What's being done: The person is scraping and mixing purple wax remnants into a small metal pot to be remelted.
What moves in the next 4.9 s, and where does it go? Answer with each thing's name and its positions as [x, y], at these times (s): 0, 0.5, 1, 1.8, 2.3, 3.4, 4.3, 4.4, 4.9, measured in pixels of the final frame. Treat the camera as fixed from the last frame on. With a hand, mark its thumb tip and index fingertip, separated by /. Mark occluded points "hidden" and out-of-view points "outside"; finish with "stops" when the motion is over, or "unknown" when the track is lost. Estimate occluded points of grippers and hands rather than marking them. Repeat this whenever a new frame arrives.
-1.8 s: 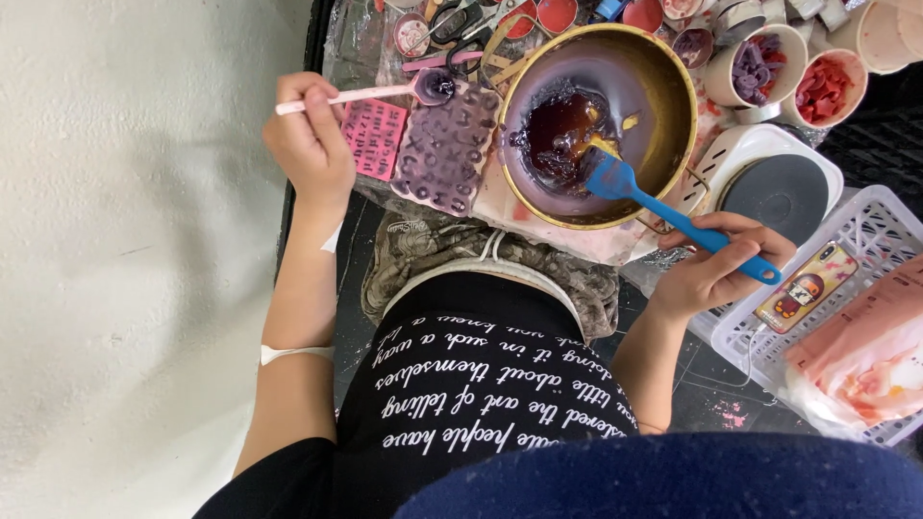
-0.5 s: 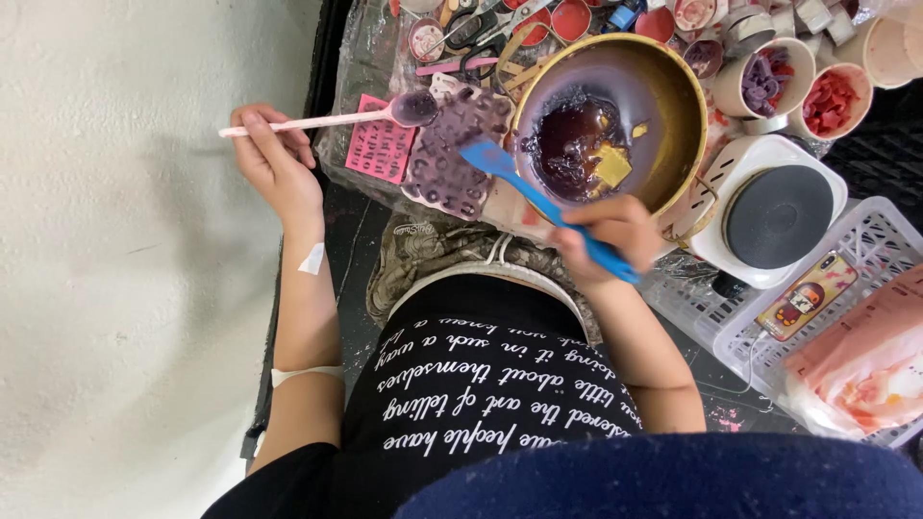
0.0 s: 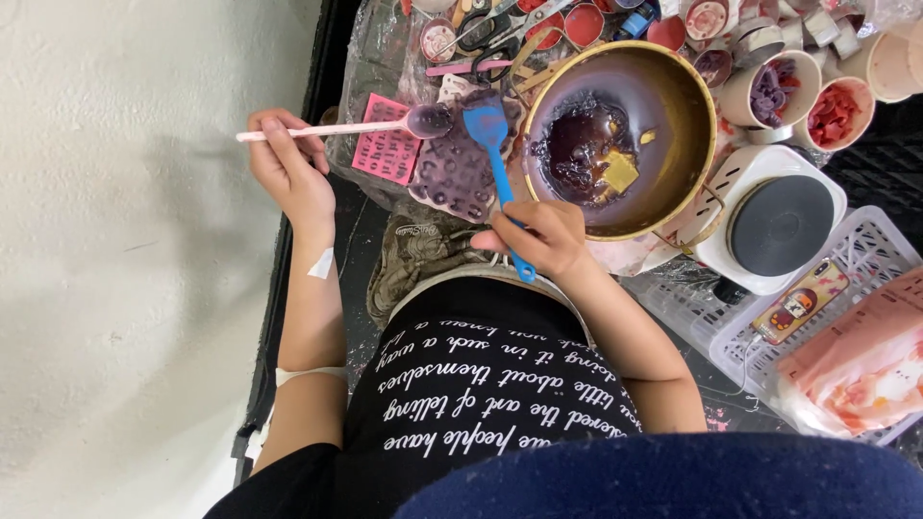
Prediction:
long pale pink spoon: [346, 128] [347, 128] [347, 128] [347, 128] [347, 129] [517, 124] [569, 155] [570, 155] [549, 152]
blue silicone spatula: [502, 185] [485, 185] [507, 196] [528, 214] [512, 238] [726, 255] [637, 184] [640, 190] [697, 212]
left hand: [268, 121]/[298, 128] [269, 119]/[299, 126] [269, 119]/[299, 126] [271, 118]/[301, 127] [269, 120]/[301, 127] [465, 87]/[477, 100] [557, 131]/[555, 133] [558, 130]/[555, 132] [526, 124]/[524, 130]
right hand: [471, 238]/[495, 217] [447, 230]/[475, 220] [482, 251]/[500, 231] [513, 258]/[524, 239] [494, 299]/[510, 268] [833, 324]/[789, 290] [639, 161]/[631, 188] [649, 166]/[635, 194] [744, 210]/[696, 224]

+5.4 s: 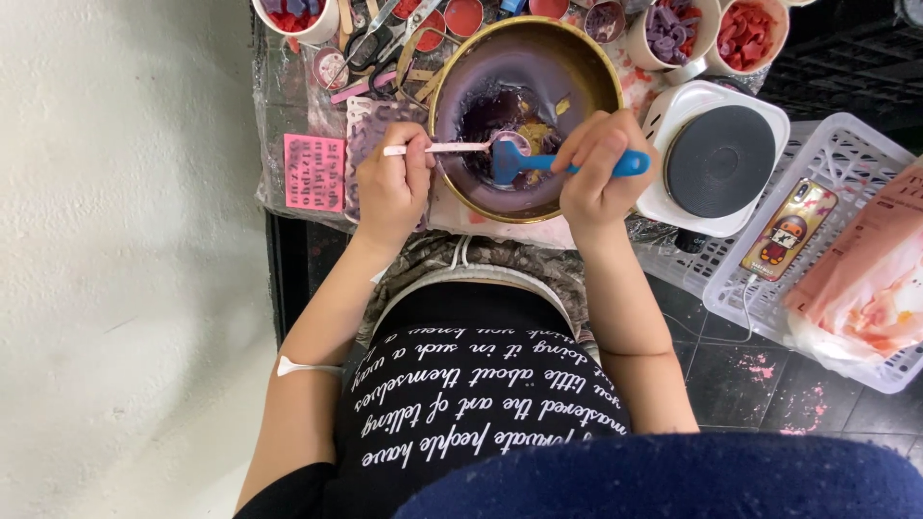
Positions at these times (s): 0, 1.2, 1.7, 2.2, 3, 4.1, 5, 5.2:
long pale pink spoon: [456, 147] [442, 143] [443, 147] [445, 145] [419, 153] [449, 132] [445, 142] [440, 141]
blue silicone spatula: [565, 163] [563, 155] [542, 155] [583, 159] [560, 143] [613, 111] [587, 122] [584, 142]
left hand: [420, 137]/[422, 138] [405, 124]/[411, 134] [407, 130]/[411, 136] [407, 130]/[410, 136] [374, 143]/[386, 148] [407, 117]/[418, 126] [406, 129]/[415, 137] [402, 131]/[411, 137]
right hand: [613, 128]/[585, 158] [607, 134]/[577, 154] [543, 128]/[547, 156] [616, 152]/[623, 155] [561, 180]/[561, 167] [644, 77]/[631, 96] [634, 90]/[621, 95] [635, 128]/[634, 124]

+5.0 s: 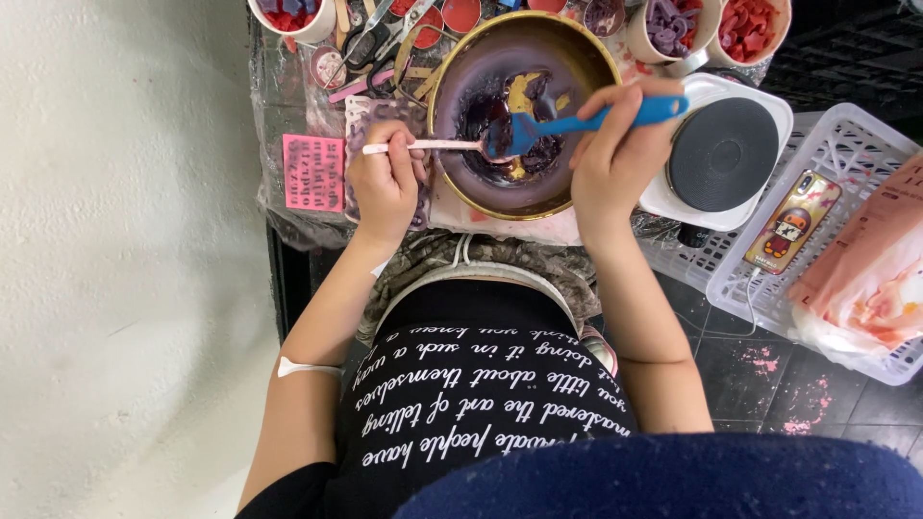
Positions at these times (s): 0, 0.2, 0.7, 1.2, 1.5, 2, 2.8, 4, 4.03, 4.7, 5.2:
long pale pink spoon: [441, 144] [437, 143] [435, 143] [441, 135] [446, 130] [443, 127] [445, 134] [464, 164] [465, 165] [461, 159] [442, 150]
blue silicone spatula: [584, 123] [581, 143] [571, 153] [599, 148] [581, 141] [590, 114] [526, 162] [569, 170] [573, 170] [536, 182] [545, 167]
left hand: [402, 133]/[411, 140] [397, 135]/[408, 140] [396, 143]/[409, 147] [396, 152]/[406, 148] [403, 151]/[414, 150] [402, 149]/[412, 148] [402, 150]/[414, 150] [447, 196]/[446, 181] [448, 199]/[447, 183] [448, 198]/[446, 202] [385, 172]/[401, 199]
right hand: [631, 89]/[619, 94] [633, 128]/[633, 123] [591, 152]/[611, 162] [641, 150]/[659, 152] [623, 144]/[642, 141] [621, 113]/[644, 111] [516, 190]/[541, 180] [562, 207]/[572, 207] [568, 207]/[578, 207] [549, 222]/[552, 219] [546, 212]/[548, 208]

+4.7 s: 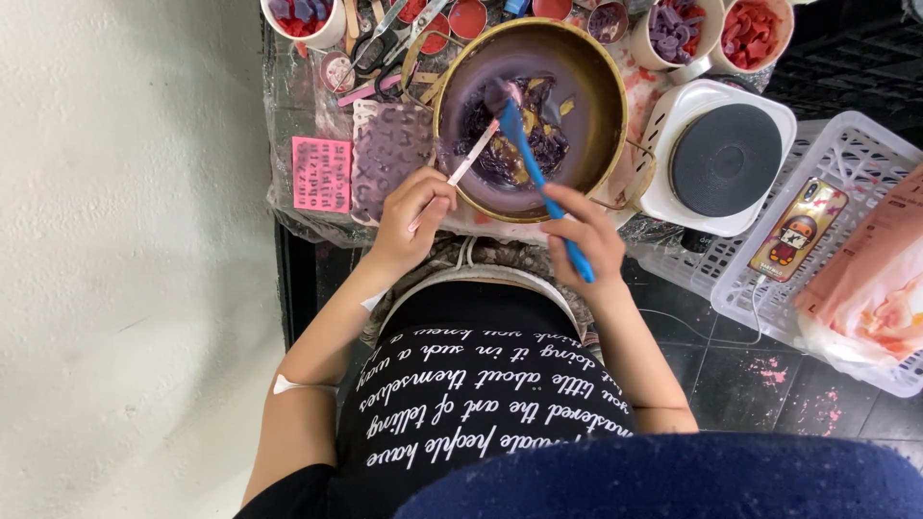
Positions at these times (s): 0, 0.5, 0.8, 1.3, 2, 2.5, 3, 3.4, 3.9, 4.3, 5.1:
long pale pink spoon: [467, 161] [449, 153] [459, 148] [458, 146] [472, 175] [471, 175] [452, 167] [447, 143] [488, 193] [490, 176] [575, 134]
blue silicone spatula: [541, 185] [550, 170] [524, 185] [540, 187] [535, 184] [540, 187] [573, 174] [529, 173] stops
left hand: [454, 200]/[453, 204] [393, 174]/[409, 201] [381, 167]/[401, 196] [379, 164]/[389, 193] [424, 215]/[428, 237] [421, 214]/[426, 237] [396, 208]/[412, 233] [372, 174]/[395, 202] [464, 229]/[460, 233] [475, 221]/[467, 224] [421, 180]/[422, 170]
right hand: [554, 224]/[556, 221] [551, 214]/[553, 209] [532, 238]/[536, 234] [543, 239]/[549, 236] [540, 241]/[545, 237] [549, 233]/[550, 234] [576, 220]/[577, 214] [514, 256]/[524, 211] [500, 189]/[489, 177] [523, 168]/[516, 157] [558, 153]/[545, 173]

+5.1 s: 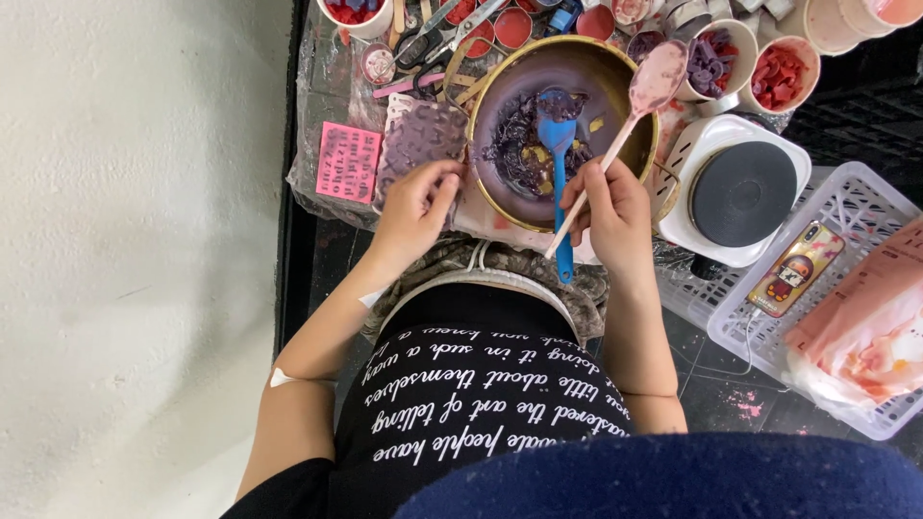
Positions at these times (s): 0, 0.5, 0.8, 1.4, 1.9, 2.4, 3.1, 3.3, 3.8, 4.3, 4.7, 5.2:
long pale pink spoon: [613, 150] [600, 156] [598, 157] [598, 158] [598, 159] [597, 159] [593, 158] stops
left hand: [454, 177]/[455, 166] [476, 169]/[463, 171] [484, 156]/[460, 149] [475, 166]/[472, 154] [468, 161]/[467, 154] [473, 158]/[477, 144] [460, 178]/[450, 158] [470, 170]/[455, 157] [463, 138]/[462, 131] [470, 139]/[456, 124] [487, 142]/[462, 136] [470, 145]/[456, 116]
right hand: [594, 166]/[578, 184] [573, 175]/[562, 190] [571, 178]/[561, 191] [574, 175]/[562, 189] [573, 175]/[562, 190] [571, 177]/[560, 192] stops

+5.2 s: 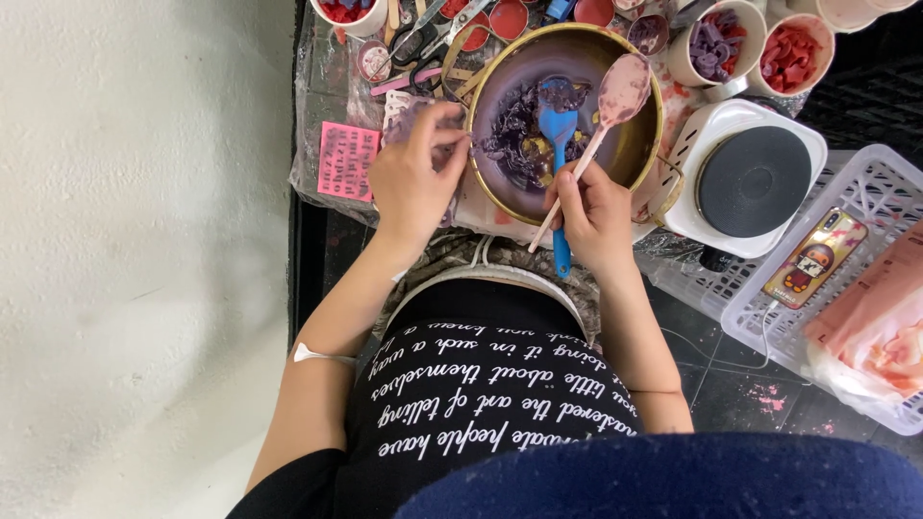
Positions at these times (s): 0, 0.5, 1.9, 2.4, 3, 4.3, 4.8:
long pale pink spoon: [588, 153] [590, 151] [589, 152] [491, 149] [390, 143] [376, 154] [376, 154]
left hand: [467, 140]/[452, 112] [457, 144]/[469, 117] [495, 170]/[490, 116] [493, 143]/[504, 151] [399, 133]/[378, 128] [474, 154]/[460, 123] [483, 161]/[469, 126]
right hand: [563, 172]/[554, 184] [565, 171]/[555, 185] [563, 173]/[555, 183] [499, 186]/[494, 188] [486, 151]/[500, 152] [492, 153]/[504, 126] [498, 150]/[509, 145]

